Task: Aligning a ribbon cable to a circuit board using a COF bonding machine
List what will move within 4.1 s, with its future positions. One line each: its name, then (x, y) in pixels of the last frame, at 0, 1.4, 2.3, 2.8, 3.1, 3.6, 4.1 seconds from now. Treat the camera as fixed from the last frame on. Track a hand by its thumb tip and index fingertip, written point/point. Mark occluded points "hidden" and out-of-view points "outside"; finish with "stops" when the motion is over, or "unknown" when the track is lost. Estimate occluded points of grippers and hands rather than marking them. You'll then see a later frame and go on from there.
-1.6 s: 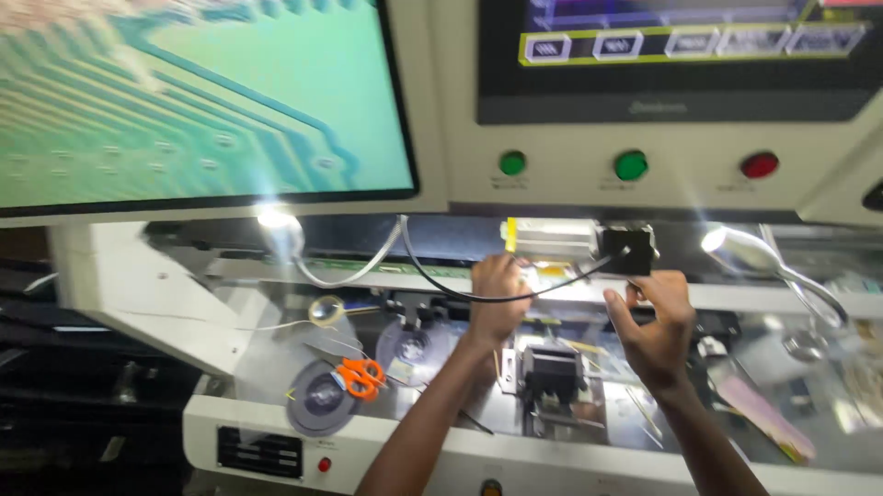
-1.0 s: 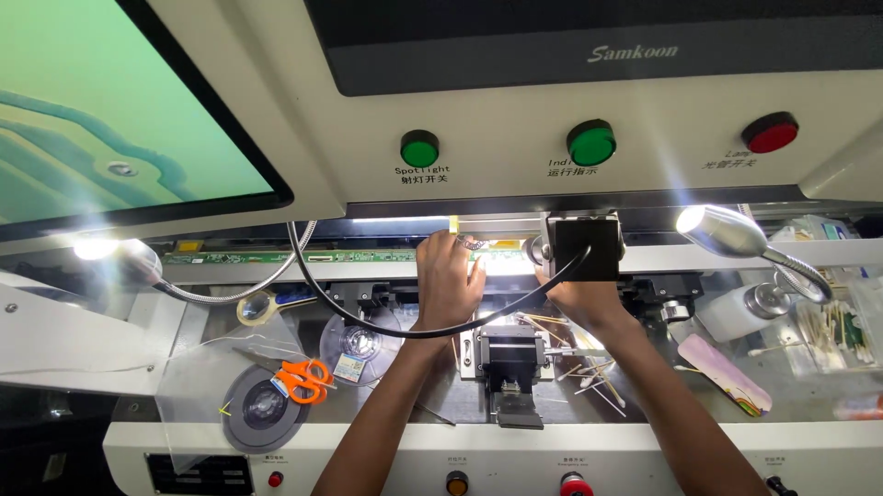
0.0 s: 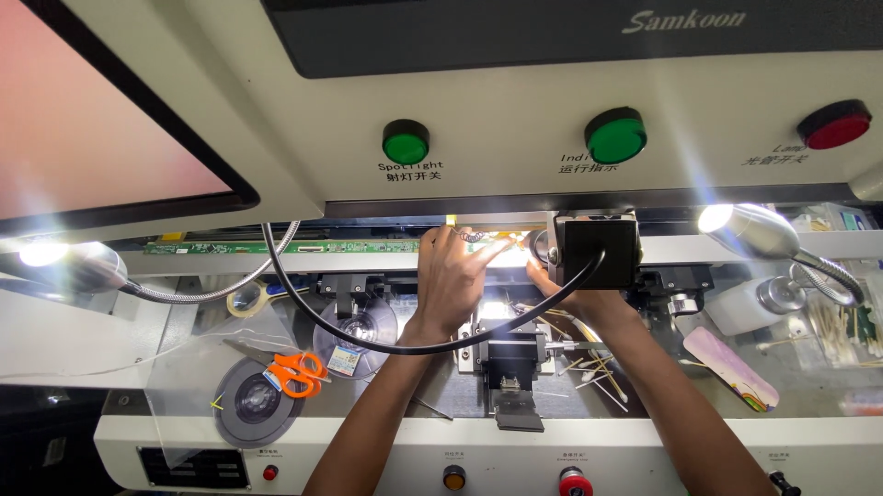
right hand: (513, 260)/(549, 242) (512, 247)/(543, 245) (513, 244)/(540, 255) (516, 245)/(553, 270) stops

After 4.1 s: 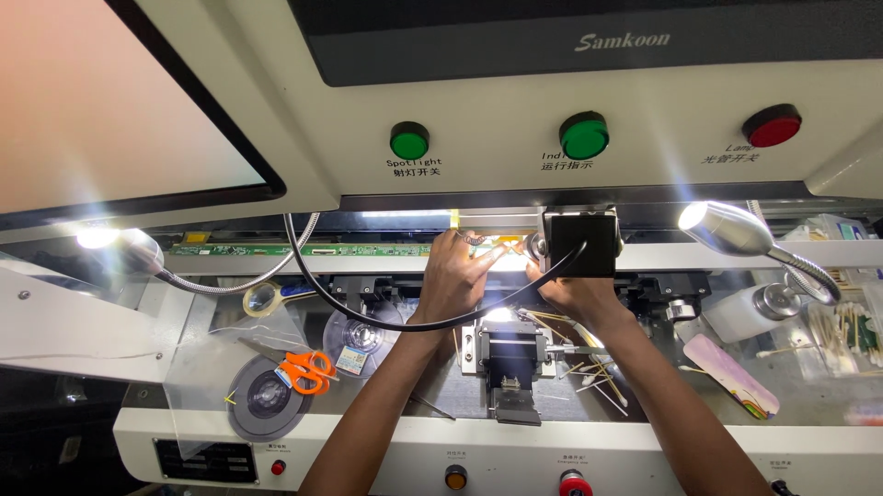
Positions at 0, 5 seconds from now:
black box-shaped inspection camera: (581, 244) (539, 219)
right hand: (521, 248)/(551, 272) (506, 251)/(520, 224)

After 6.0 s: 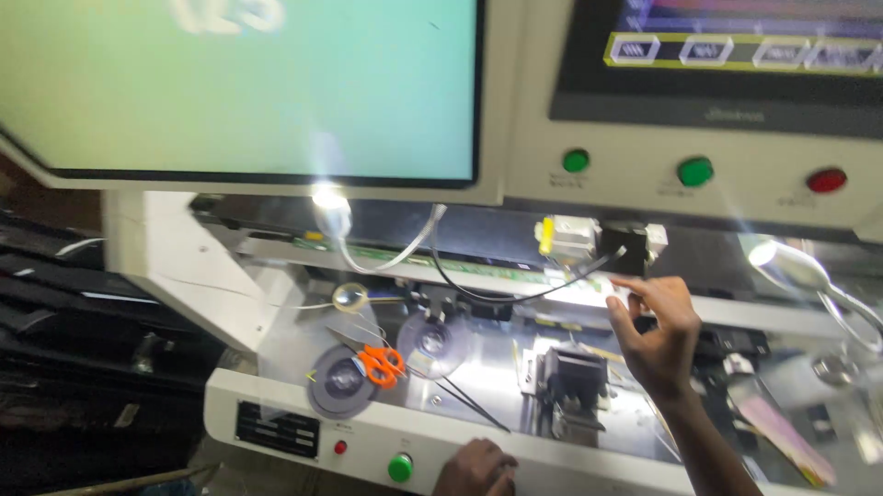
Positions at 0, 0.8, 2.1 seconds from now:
left hand: (511, 468)/(512, 461) (545, 276)/(540, 284) (541, 275)/(532, 289)
right hand: (609, 294)/(616, 295) (593, 294)/(600, 293) (575, 296)/(593, 291)

